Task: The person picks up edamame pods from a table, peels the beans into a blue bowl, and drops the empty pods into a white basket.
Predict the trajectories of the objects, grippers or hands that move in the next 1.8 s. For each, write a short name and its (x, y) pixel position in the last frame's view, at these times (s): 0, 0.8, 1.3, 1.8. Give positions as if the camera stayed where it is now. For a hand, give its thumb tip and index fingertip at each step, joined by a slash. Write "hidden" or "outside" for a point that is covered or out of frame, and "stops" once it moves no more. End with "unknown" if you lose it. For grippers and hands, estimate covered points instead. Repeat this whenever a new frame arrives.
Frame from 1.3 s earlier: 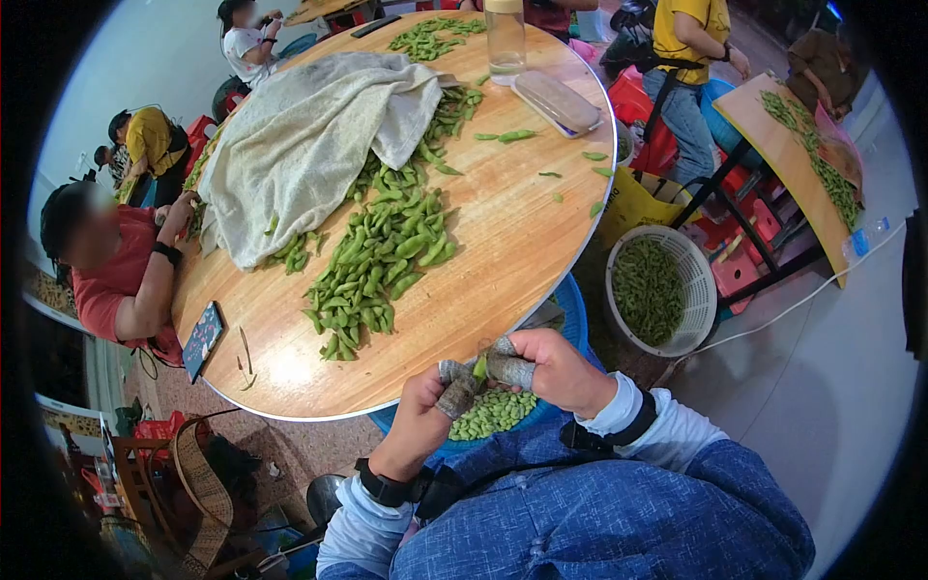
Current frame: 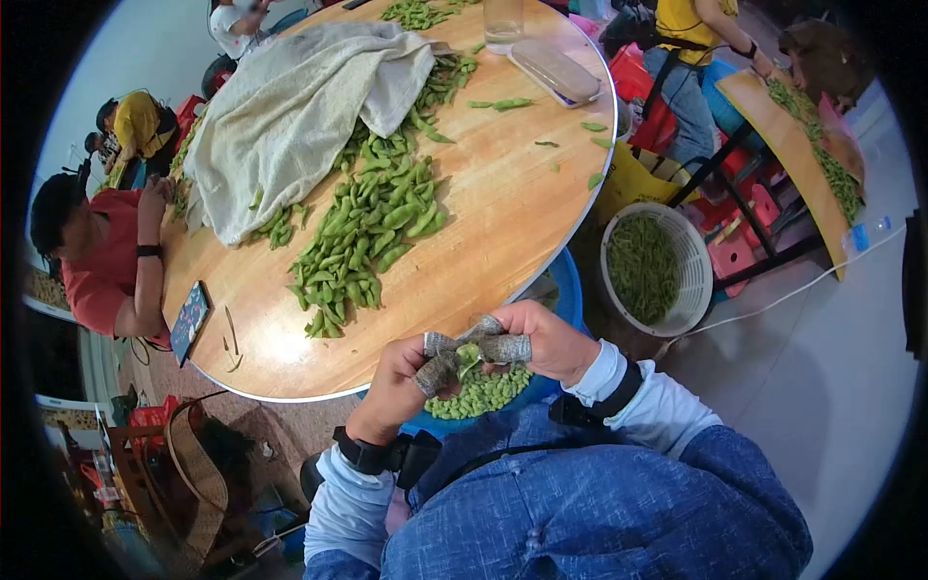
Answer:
green edamame pod: (468, 357) (458, 339) (456, 337) (450, 336)
left hand: (454, 359)/(462, 356) (450, 368)/(450, 337) (453, 365)/(448, 354) (457, 360)/(443, 349)
right hand: (482, 351)/(477, 355) (471, 345)/(461, 342) (468, 345)/(455, 339) (458, 343)/(450, 347)

